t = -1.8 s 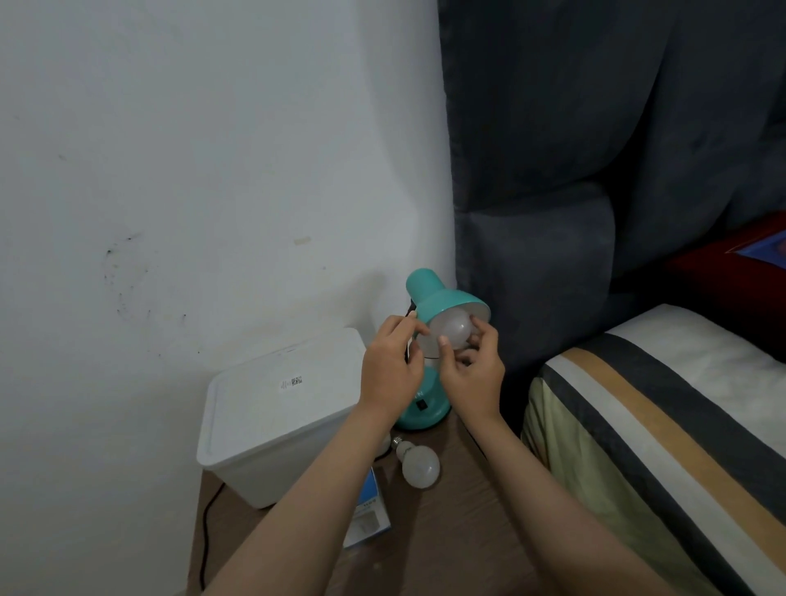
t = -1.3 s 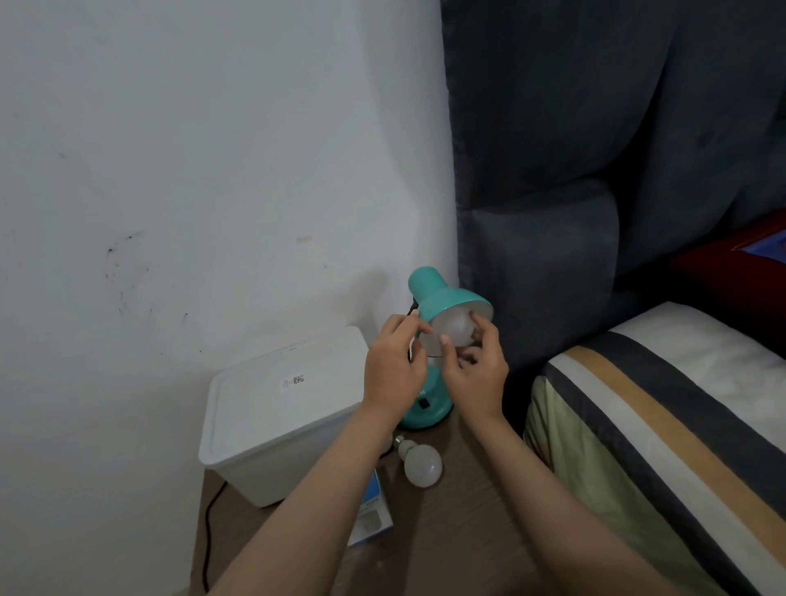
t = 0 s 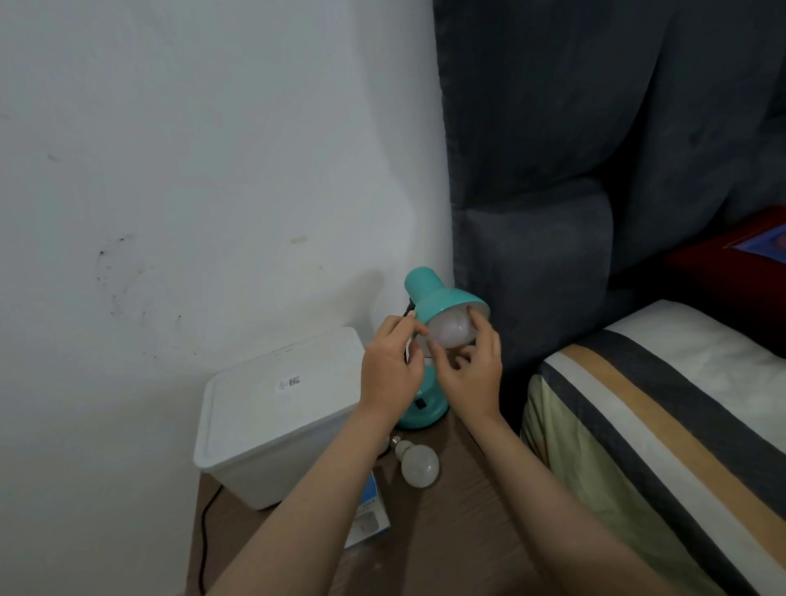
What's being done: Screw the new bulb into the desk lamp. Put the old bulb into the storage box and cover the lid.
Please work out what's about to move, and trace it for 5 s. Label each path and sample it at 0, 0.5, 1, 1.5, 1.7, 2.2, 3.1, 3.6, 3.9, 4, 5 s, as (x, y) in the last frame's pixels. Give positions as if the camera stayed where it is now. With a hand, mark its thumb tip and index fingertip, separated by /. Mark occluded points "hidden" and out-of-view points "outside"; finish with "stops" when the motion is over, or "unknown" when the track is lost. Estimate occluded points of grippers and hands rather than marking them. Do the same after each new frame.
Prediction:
white storage box lid: (286, 392) (286, 392) (286, 392) (286, 392) (286, 392) (286, 392) (287, 388) (278, 372) (294, 427) (321, 480) outside
left hand: (414, 341)/(426, 332) (413, 341)/(425, 332) (413, 341)/(425, 332) (413, 340)/(425, 331) (412, 339)/(424, 331) (380, 389)/(372, 363) (256, 443)/(220, 425) (242, 428)/(207, 409) (256, 529)/(179, 478) outside/(198, 539) (311, 586)/(253, 556)
right hand: (432, 343)/(463, 312) (431, 343)/(465, 311) (434, 347)/(458, 310) (438, 346)/(458, 312) (435, 343)/(464, 314) (423, 382)/(436, 351) (308, 416)/(349, 361) (300, 400)/(341, 344) (331, 482)/(371, 390) (364, 553)/(400, 442) (431, 543)/(441, 507)

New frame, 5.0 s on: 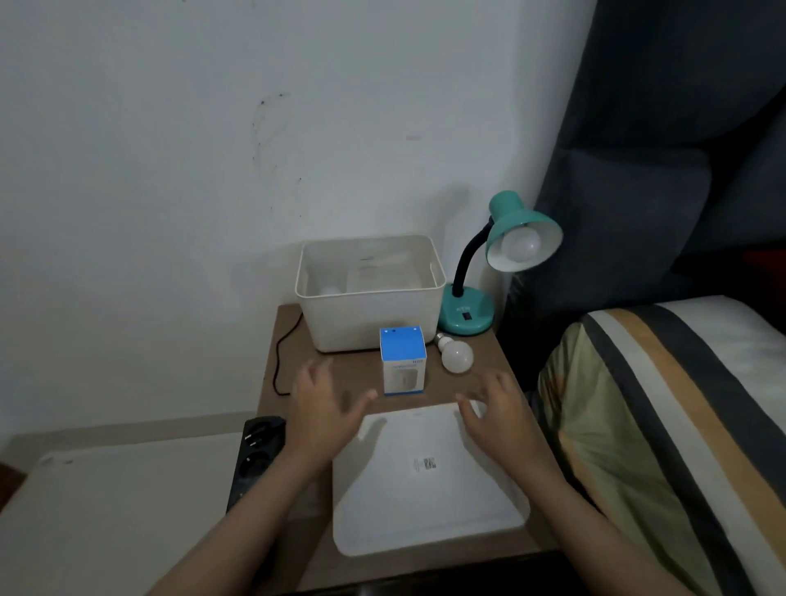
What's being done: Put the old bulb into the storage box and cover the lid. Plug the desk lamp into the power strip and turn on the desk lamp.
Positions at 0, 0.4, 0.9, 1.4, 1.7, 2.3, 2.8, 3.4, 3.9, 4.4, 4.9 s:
white light bulb with metal base: (454, 354) (456, 352) (400, 250) (384, 261) (392, 257) (392, 257) (392, 257) hidden hidden hidden hidden
white storage box lid: (426, 473) (426, 473) (426, 473) (426, 473) (426, 473) (421, 469) (416, 414) (369, 251) (371, 264) stops
left hand: (371, 391)/(330, 364) (353, 290)/(293, 274) (352, 290)/(290, 274) (351, 290)/(289, 275) (351, 289)/(286, 277) (371, 491)/(339, 466) (386, 467)/(349, 432) (333, 254)/(315, 268) (335, 270)/(316, 281) (311, 304)/(286, 285) (274, 496)/(236, 459)
right hand: (461, 398)/(473, 380) (448, 355)/(462, 343) (396, 262)/(406, 234) (382, 267)/(389, 239) (410, 290)/(412, 272) (472, 470)/(493, 437) (458, 428)/(485, 389) (400, 257)/(415, 251) (406, 266)/(418, 259) (363, 310)/(364, 294) (276, 421)/(285, 425)

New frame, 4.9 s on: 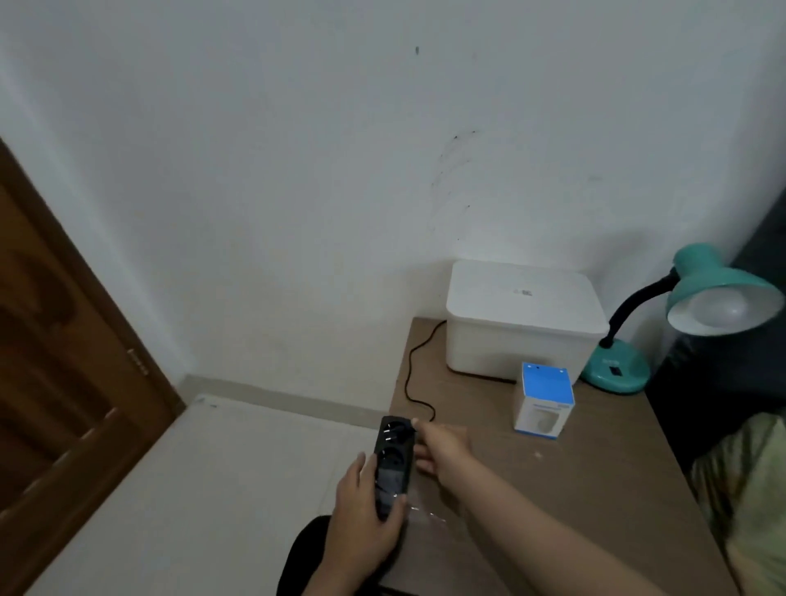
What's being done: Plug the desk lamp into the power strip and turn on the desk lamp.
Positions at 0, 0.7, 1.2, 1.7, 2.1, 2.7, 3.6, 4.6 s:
black lamp plug with cord: (399, 429) (399, 431) (393, 432) (394, 429) (397, 430) (395, 430) (394, 427) (382, 429)
left hand: (406, 495)/(374, 449) (407, 501)/(383, 457) (407, 501)/(380, 455) (406, 501)/(378, 455) (406, 500)/(378, 455) (406, 500)/(378, 453) (407, 498)/(377, 453) (625, 423)/(598, 391)
right hand: (409, 425)/(416, 431) (397, 427)/(404, 431) (389, 434)/(398, 426) (388, 428)/(391, 421) (393, 429)/(398, 425) (389, 432)/(395, 428) (400, 437)/(401, 423) (641, 405)/(640, 386)

